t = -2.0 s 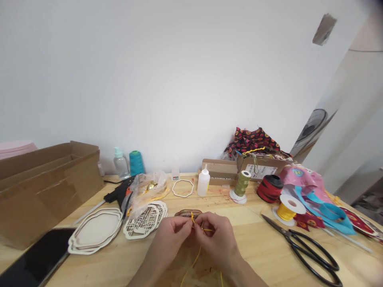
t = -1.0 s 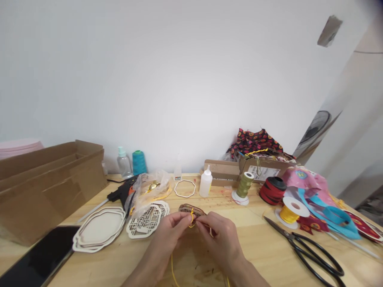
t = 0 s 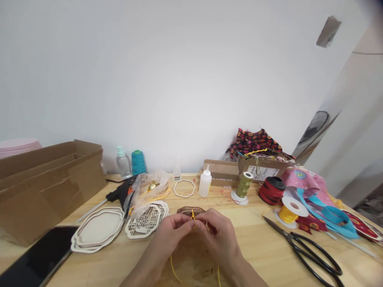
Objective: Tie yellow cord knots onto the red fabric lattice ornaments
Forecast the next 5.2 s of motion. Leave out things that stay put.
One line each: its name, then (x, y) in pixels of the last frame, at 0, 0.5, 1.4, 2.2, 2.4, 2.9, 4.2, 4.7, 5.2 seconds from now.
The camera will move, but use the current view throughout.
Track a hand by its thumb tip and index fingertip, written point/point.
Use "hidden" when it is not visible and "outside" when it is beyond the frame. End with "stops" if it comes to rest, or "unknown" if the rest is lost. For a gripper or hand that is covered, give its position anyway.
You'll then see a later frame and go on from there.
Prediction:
red fabric ornament with wooden frame: (190, 210) (190, 210) (187, 209) (199, 244) (201, 240) (198, 233) (195, 207) stops
length of yellow cord: (194, 218) (196, 226) (194, 224) (236, 209) (242, 208) (246, 217) (200, 214) (199, 212) (193, 215)
left hand: (197, 220)/(198, 225) (193, 214)/(195, 220) (195, 214)/(196, 222) (196, 216)/(199, 229) (203, 224)/(203, 238) (193, 219)/(193, 231) (200, 216)/(203, 215) (198, 215)/(204, 213) (200, 218)/(203, 226)
right hand: (199, 221)/(195, 224) (199, 221)/(196, 222) (201, 220)/(202, 223) (277, 181)/(278, 176) (302, 166)/(303, 162) (288, 181)/(289, 184) (209, 214)/(204, 216) (207, 209)/(199, 217) (201, 226)/(190, 218)

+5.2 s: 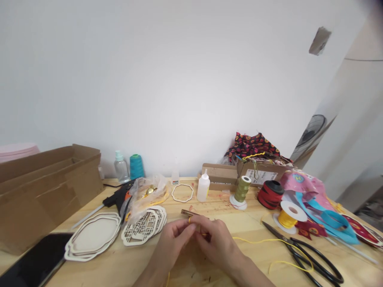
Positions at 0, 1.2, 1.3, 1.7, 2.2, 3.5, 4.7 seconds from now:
length of yellow cord: (190, 221) (195, 241) (195, 241) (196, 243) (195, 240) (195, 232) (194, 228)
left hand: (197, 224)/(200, 232) (196, 223)/(207, 224) (196, 223)/(206, 224) (197, 222)/(202, 237) (197, 225)/(204, 222) (194, 221)/(198, 225) (196, 223)/(199, 223)
right hand: (199, 232)/(187, 223) (194, 217)/(192, 229) (194, 218)/(191, 229) (193, 223)/(193, 232) (194, 221)/(195, 228) (195, 227)/(193, 230) (201, 224)/(194, 227)

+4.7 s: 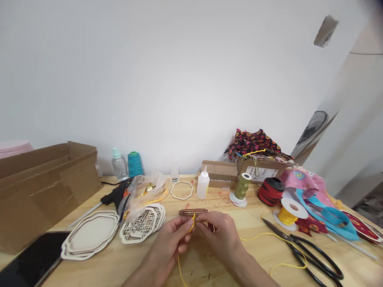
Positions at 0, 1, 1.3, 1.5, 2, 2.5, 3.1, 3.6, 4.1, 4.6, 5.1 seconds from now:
red fabric ornament with wooden frame: (193, 212) (191, 212) (189, 211) (189, 211) (189, 211) (187, 211) (184, 207) (184, 206) (186, 203) (187, 206) (189, 205)
length of yellow cord: (193, 226) (193, 222) (192, 221) (192, 222) (193, 226) (200, 218) (209, 241) (185, 218) (187, 218) (195, 211) (195, 217)
left hand: (195, 221)/(198, 221) (200, 222)/(195, 232) (198, 221)/(196, 228) (198, 225)/(197, 227) (198, 224)/(203, 223) (192, 217)/(197, 224) (189, 216)/(193, 219) (185, 212)/(183, 221) (187, 217)/(184, 222) (190, 217)/(192, 220) (191, 214)/(191, 218)
right hand: (201, 222)/(194, 225) (200, 222)/(194, 224) (196, 221)/(192, 222) (196, 221)/(195, 225) (197, 221)/(193, 226) (216, 200)/(216, 217) (230, 214)/(227, 213) (192, 211)/(188, 220) (197, 207)/(192, 217) (207, 200)/(200, 209) (202, 209)/(202, 219)

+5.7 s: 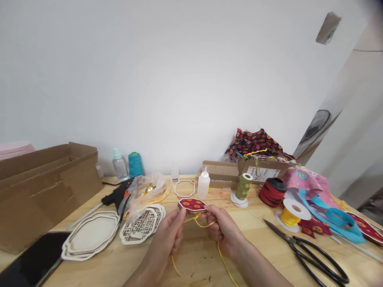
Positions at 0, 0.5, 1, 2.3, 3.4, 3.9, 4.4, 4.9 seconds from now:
length of yellow cord: (199, 223) (198, 225) (176, 260) (201, 231) (194, 220) (193, 219) (192, 222) (195, 218)
left hand: (186, 209)/(188, 221) (187, 211)/(193, 212) (186, 213)/(184, 226) (193, 217)/(196, 223) (195, 220)/(205, 222) (192, 219)/(199, 226) (193, 216)/(200, 224) (195, 222)/(201, 231)
right hand: (206, 205)/(204, 217) (205, 211)/(205, 220) (198, 210)/(198, 224) (196, 214)/(199, 231) (197, 220)/(198, 230) (199, 218)/(200, 227) (197, 231)/(196, 243) (201, 212)/(202, 221)

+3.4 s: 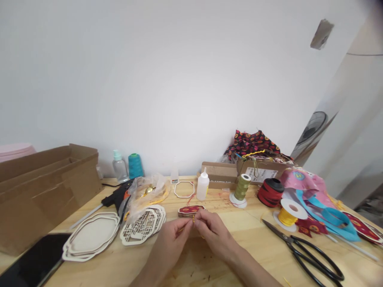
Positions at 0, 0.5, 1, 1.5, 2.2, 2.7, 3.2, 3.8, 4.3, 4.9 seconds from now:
length of yellow cord: (194, 220) (193, 219) (191, 222) (195, 218) (174, 276) (191, 225) (190, 226) (190, 226) (194, 226) (195, 225)
left hand: (194, 220)/(204, 222) (191, 219)/(199, 226) (193, 216)/(200, 224) (195, 222)/(201, 231) (193, 218)/(197, 225) (190, 213)/(189, 231) (190, 214)/(189, 230) (187, 218)/(191, 222) (194, 221)/(194, 220) (192, 223)/(192, 221)
right hand: (197, 220)/(197, 230) (199, 218)/(200, 227) (197, 231)/(196, 242) (201, 212)/(201, 221) (195, 235)/(197, 244) (194, 212)/(195, 234) (189, 217)/(187, 224) (187, 215)/(187, 223) (190, 212)/(191, 218) (192, 212)/(189, 220)

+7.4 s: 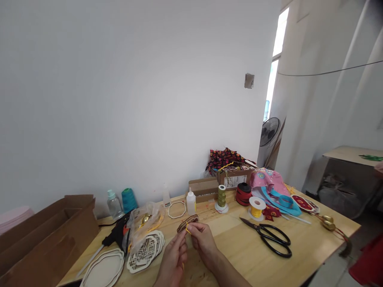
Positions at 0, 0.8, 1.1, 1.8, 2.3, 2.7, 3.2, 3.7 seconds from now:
length of yellow cord: (188, 230) (192, 225) (193, 227) (193, 224) (189, 227) (192, 226) (194, 229) (192, 232)
left hand: (187, 229)/(189, 235) (191, 228)/(192, 225) (193, 230)/(194, 227) (193, 230)/(194, 226) (190, 230)/(193, 225) (191, 229)/(195, 225) (193, 229)/(196, 230) (193, 228)/(195, 228)
right hand: (190, 224)/(185, 229) (196, 219)/(193, 225) (196, 218)/(193, 224) (196, 218)/(193, 225) (190, 228)/(185, 232) (194, 223)/(191, 231) (193, 222)/(191, 227) (193, 223)/(190, 228)

